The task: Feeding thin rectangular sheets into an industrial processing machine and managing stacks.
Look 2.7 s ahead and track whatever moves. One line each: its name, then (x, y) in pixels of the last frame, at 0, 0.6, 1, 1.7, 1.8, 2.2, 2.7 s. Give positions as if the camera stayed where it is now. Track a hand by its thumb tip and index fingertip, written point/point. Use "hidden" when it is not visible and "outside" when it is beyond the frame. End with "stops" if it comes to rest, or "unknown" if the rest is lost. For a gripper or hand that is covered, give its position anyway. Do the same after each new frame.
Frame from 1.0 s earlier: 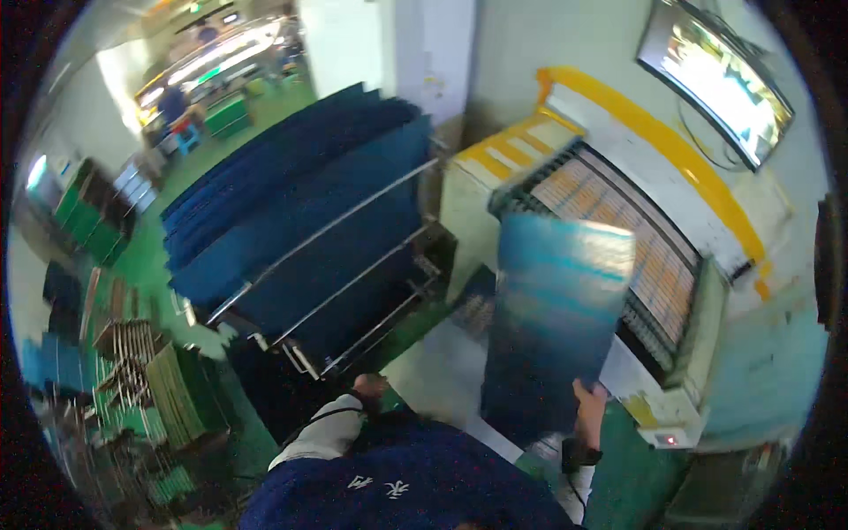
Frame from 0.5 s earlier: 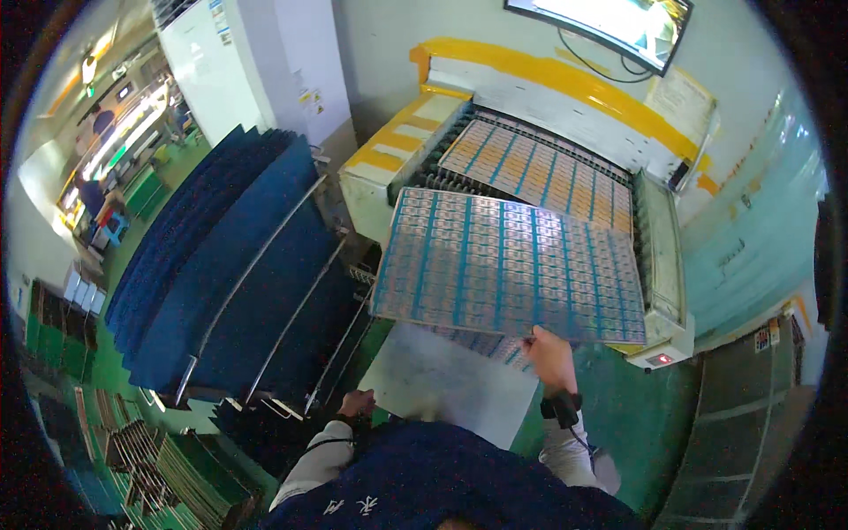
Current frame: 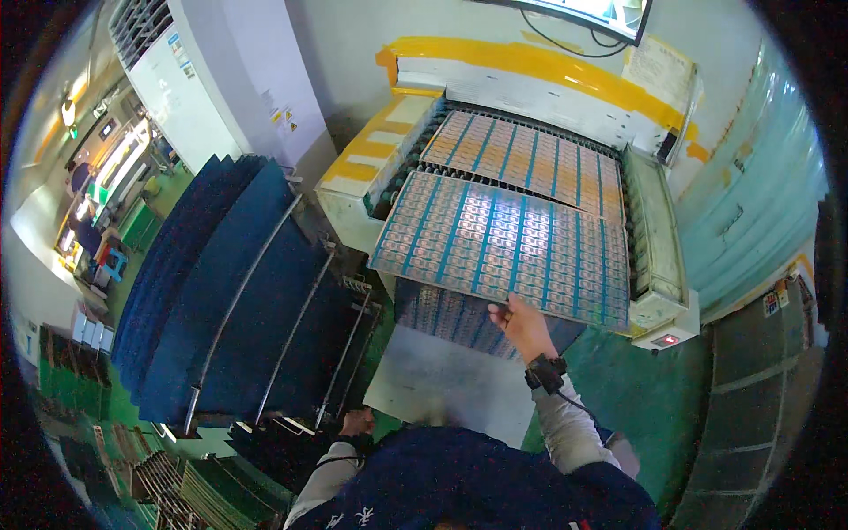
copper-patterned panel with blue stripes: (504, 241) (505, 235) (509, 227) (515, 222) stops
copper-patterned panel with blue stripes: (474, 322) (474, 322) (474, 322) (474, 322) (490, 328) (485, 334) (443, 366)
right hand: (515, 295)/(505, 296) (508, 280)/(492, 291) (510, 281)/(495, 287) (564, 347)/(570, 340) (564, 347)/(571, 341) (559, 357)/(569, 354) (485, 384)/(484, 380)

